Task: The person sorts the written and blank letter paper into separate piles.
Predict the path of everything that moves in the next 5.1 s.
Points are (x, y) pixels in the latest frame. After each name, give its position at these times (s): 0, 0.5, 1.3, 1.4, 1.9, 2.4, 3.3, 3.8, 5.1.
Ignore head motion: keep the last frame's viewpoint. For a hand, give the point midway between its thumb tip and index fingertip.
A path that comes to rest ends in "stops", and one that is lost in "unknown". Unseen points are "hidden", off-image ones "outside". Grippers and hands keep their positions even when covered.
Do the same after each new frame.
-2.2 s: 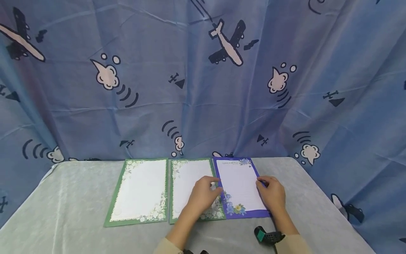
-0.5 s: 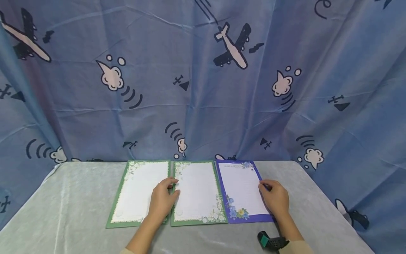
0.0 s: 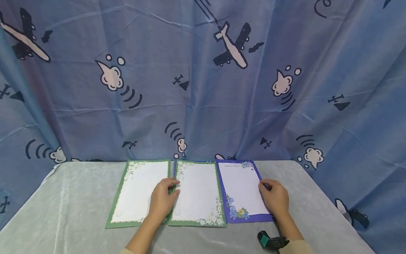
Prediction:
green-bordered floral letter paper: (197, 193) (197, 192) (198, 192) (198, 191) (198, 190) (201, 188) (203, 184) stops
left hand: (186, 186) (186, 187) (186, 187) (187, 187) (187, 186) (188, 184) (190, 178) stops
right hand: (268, 183) (268, 183) (267, 184) (266, 184) (243, 179) (232, 184) (233, 181) (234, 178) (233, 176)

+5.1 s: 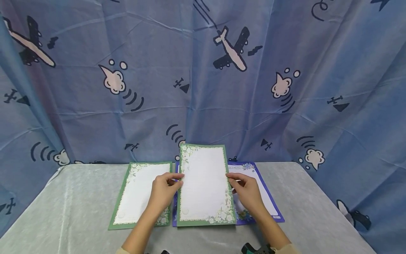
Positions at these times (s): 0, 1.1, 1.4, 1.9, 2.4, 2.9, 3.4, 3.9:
green-bordered floral letter paper: (205, 184) (191, 171) (178, 166) (164, 159) (159, 160) (154, 166) (152, 171) (150, 177)
left hand: (190, 179) (172, 166) (159, 160) (143, 156) (139, 158) (137, 161) (137, 165) (137, 169)
right hand: (234, 177) (224, 162) (213, 157) (199, 149) (193, 153) (187, 159) (184, 164) (180, 169)

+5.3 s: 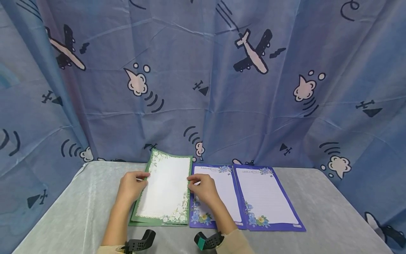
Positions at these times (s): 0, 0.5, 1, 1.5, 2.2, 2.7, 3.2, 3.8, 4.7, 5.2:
left hand: (155, 178) (156, 181) (155, 184) (154, 185) (163, 180) (202, 184) (204, 187) (205, 191) stops
right hand: (196, 183) (195, 186) (194, 187) (191, 188) (190, 188) (220, 188) (241, 191) stops

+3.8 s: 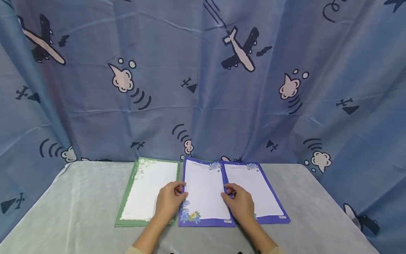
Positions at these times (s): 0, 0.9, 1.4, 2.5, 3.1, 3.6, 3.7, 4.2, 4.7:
blue-bordered floral letter paper: (205, 192) (204, 191) (204, 190) (222, 174) (242, 171) (247, 172) (249, 174) (253, 176) (253, 182)
left hand: (194, 189) (192, 190) (192, 188) (208, 171) (229, 170) (233, 176) (234, 177) (237, 181) (240, 187)
right hand: (230, 190) (232, 190) (232, 188) (251, 171) (268, 165) (276, 164) (278, 164) (284, 167) (283, 173)

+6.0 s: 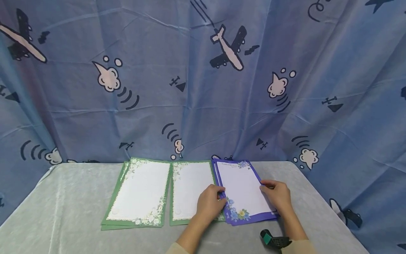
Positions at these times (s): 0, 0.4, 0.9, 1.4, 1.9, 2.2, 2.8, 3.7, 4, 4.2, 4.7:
left hand: (231, 195) (231, 194) (231, 194) (232, 195) (229, 193) (213, 190) (183, 183) (185, 187) stops
right hand: (268, 184) (266, 186) (263, 185) (261, 185) (261, 186) (261, 185) (262, 185) (232, 181) (221, 187) stops

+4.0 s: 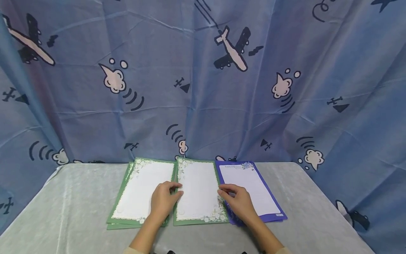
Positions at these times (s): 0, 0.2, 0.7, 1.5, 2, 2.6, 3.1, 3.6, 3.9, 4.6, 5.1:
green-bordered floral letter paper: (199, 191) (200, 190) (200, 187) (201, 187) (200, 187) (201, 188) (200, 185) (199, 181) (197, 177) (179, 168) (170, 165)
left hand: (189, 189) (189, 188) (188, 188) (189, 185) (189, 184) (188, 182) (187, 177) (184, 173) (180, 169) (162, 161) (152, 157)
right hand: (225, 188) (225, 189) (226, 189) (229, 186) (229, 185) (230, 183) (230, 180) (231, 177) (230, 172) (214, 162) (204, 156)

